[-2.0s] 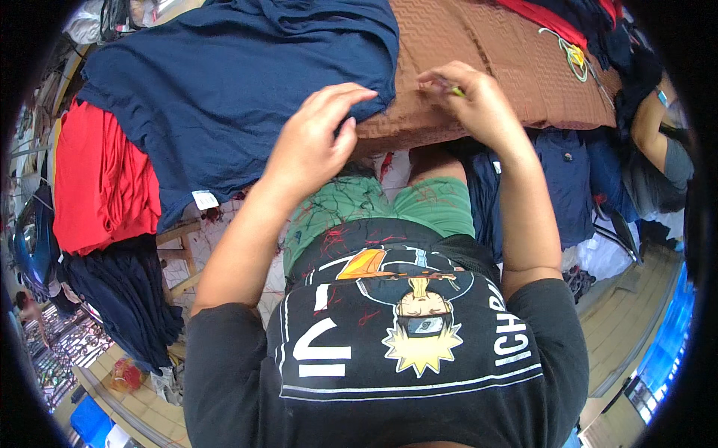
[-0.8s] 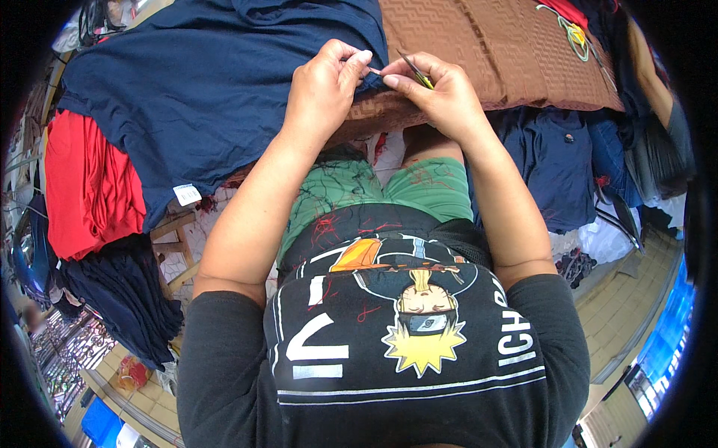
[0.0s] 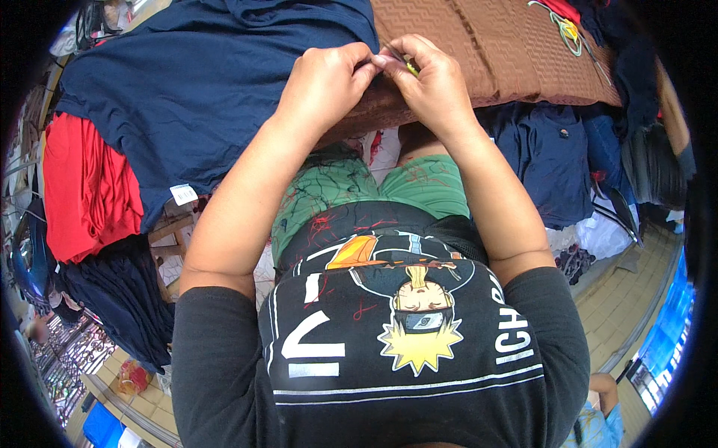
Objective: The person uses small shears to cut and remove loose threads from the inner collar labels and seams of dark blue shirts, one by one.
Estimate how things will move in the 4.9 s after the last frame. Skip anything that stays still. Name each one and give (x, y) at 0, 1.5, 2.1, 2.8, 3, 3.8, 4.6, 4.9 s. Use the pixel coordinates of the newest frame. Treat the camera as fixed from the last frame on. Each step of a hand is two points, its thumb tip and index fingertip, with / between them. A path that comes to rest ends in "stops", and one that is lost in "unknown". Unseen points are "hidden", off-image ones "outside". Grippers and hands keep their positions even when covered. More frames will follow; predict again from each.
dark blue shirt: (213, 87) (213, 90) (209, 87) (202, 89) (176, 82) (176, 82) (194, 78) (194, 80)
small yellow-handled thread shears: (405, 63) (394, 76) (401, 61) (386, 75) (434, 56) (461, 47) (412, 48) (419, 42)
left hand: (372, 66)/(361, 55) (377, 104)/(350, 72) (354, 69)/(347, 67) (360, 71)/(351, 81) (293, 46)/(306, 95) (291, 110)/(299, 105) (355, 63)/(344, 43) (311, 69)/(316, 57)
right hand: (379, 59)/(387, 49) (384, 78)/(375, 61) (378, 66)/(388, 51) (389, 81)/(394, 66) (420, 60)/(428, 44) (435, 43)/(445, 37) (379, 49)/(375, 55) (388, 39)/(382, 48)

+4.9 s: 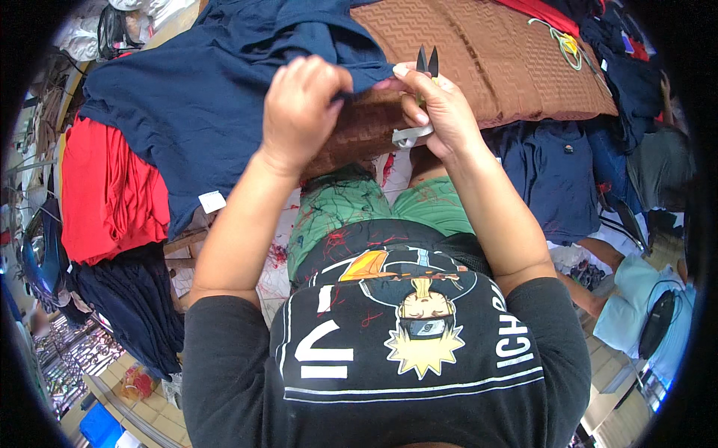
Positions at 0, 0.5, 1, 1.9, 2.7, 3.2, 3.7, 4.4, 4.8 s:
dark blue shirt: (224, 101) (232, 103) (231, 105) (248, 52) (305, 45) (318, 5) (342, 72) (334, 76) (328, 72)
small yellow-handled thread shears: (426, 69) (423, 81) (404, 107) (398, 41) (399, 37) (584, 30) (514, 82) (431, 104) (430, 110)
left hand: (328, 95)/(334, 84) (371, 101)/(366, 88) (363, 92)/(365, 89) (218, 28)/(232, 14) (293, 23)/(319, 5) outside (319, 108)/(320, 91) (402, 105)/(394, 89) (372, 70)/(373, 72)
right hand: (398, 68)/(393, 76) (392, 83)/(390, 89) (395, 114)/(407, 97) (371, 50)/(386, 46) (375, 41)/(384, 49) (562, 1)/(556, 6) (491, 73)/(487, 65) (418, 104)/(420, 89) (416, 111)/(416, 101)

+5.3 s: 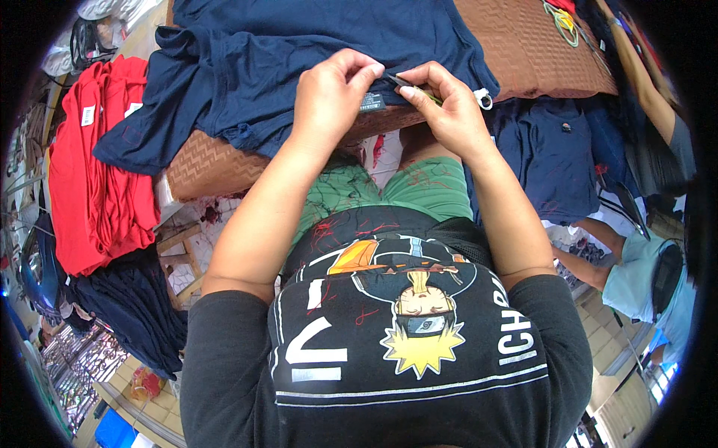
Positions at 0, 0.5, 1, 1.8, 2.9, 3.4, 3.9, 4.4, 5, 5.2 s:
dark blue shirt: (303, 54) (303, 54) (303, 54) (282, 52) (279, 60) (278, 59) (276, 67) stops
small yellow-handled thread shears: (415, 88) (411, 94) (438, 87) (471, 10) (373, 95) (384, 86) (387, 88) (385, 89) (380, 84) (380, 96)
left hand: (378, 71)/(372, 66) (373, 57)/(371, 58) (193, 126)/(220, 93) (268, 72)/(260, 71) (328, 85)/(325, 85) (347, 96)/(350, 81) (345, 89)/(338, 93) (349, 94)/(349, 90) (351, 97)/(344, 102) (351, 94)/(345, 100)
right hand: (402, 91)/(403, 80) (398, 97)/(399, 83) (412, 100)/(420, 67) outside (346, 105)/(358, 91) (367, 89)/(373, 82) (371, 100)/(374, 80) (362, 100)/(363, 90) (368, 97)/(373, 77) (377, 106)/(379, 92)

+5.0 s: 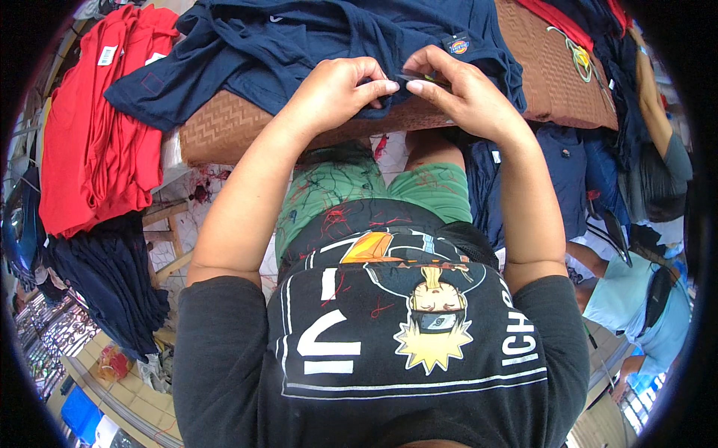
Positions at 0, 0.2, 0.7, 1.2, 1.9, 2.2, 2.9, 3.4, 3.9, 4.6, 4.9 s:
small yellow-handled thread shears: (422, 81) (418, 92) (416, 95) (421, 82) (402, 94) (398, 96) (427, 82) (393, 94) (395, 93) (398, 89) (391, 85)
left hand: (388, 88)/(377, 92) (388, 85)/(379, 91) (385, 86)/(377, 90) (381, 109)/(382, 86) (374, 90)/(364, 94) (373, 85)/(366, 92) (316, 102)/(294, 121) (352, 99)/(352, 81) (363, 94)/(364, 80) (360, 73)/(353, 74) (362, 72)/(357, 73)
right hand: (410, 90)/(415, 73) (415, 100)/(416, 89) (409, 103)/(412, 91) (412, 89)/(407, 78) (401, 103)/(394, 93) (398, 106)/(393, 98) (418, 94)/(412, 83) (386, 101)/(382, 92) (390, 98)/(387, 93) (390, 94)/(386, 89) (381, 93)/(381, 83)

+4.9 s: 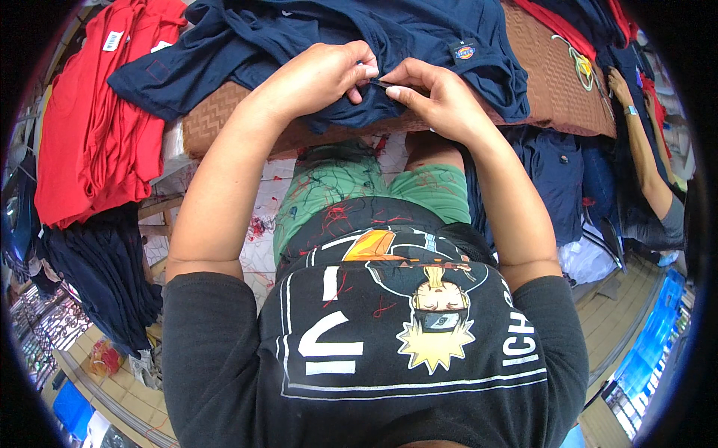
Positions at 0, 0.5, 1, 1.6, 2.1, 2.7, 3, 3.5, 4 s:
dark blue shirt: (316, 36) (311, 47) (311, 47) (311, 47) (321, 18) (351, 23) (350, 23) (351, 19) (361, 10)
small yellow-handled thread shears: (398, 85) (417, 70) (445, 56) (457, 54) (425, 86) (478, 34) (477, 33) (578, 70) (458, 58)
left hand: (370, 71)/(364, 72) (334, 82)/(317, 95) (326, 132)/(295, 108) (299, 149)/(288, 116) (349, 81)/(368, 45) (323, 30)/(343, 48) (321, 33)/(343, 51) (362, 67)/(378, 57) (403, 59)/(422, 21)
right hand: (388, 93)/(388, 83) (414, 78)/(413, 62) (433, 62)/(431, 46) (446, 60)/(445, 44) (394, 102)/(398, 64) (447, 19)/(439, 42) (446, 20)/(433, 37) (548, 45)/(542, 41) (422, 52)/(422, 59)

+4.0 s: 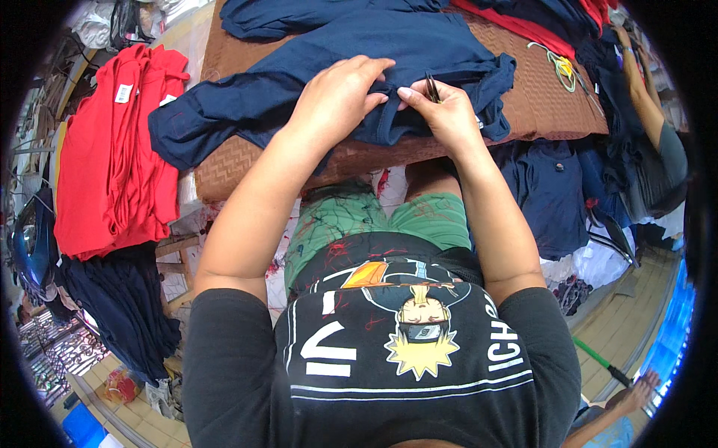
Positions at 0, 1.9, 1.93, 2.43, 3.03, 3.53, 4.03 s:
dark blue shirt: (337, 62) (355, 89) (355, 88) (349, 86) (342, 83) (340, 83) (339, 98)
small yellow-handled thread shears: (433, 91) (455, 135) (455, 135) (443, 134) (435, 135) (424, 137) (444, 113)
left hand: (382, 100)/(394, 61) (396, 148)/(417, 131) (397, 147)/(416, 132) (396, 126)/(396, 121) (402, 125)/(397, 121) (402, 121)/(397, 121) (287, 99)/(305, 100)
right hand: (399, 91)/(401, 97) (433, 140)/(439, 118) (433, 140)/(440, 117) (439, 142)/(437, 127) (431, 141)/(426, 129) (423, 145)/(422, 129) (436, 121)/(435, 101)

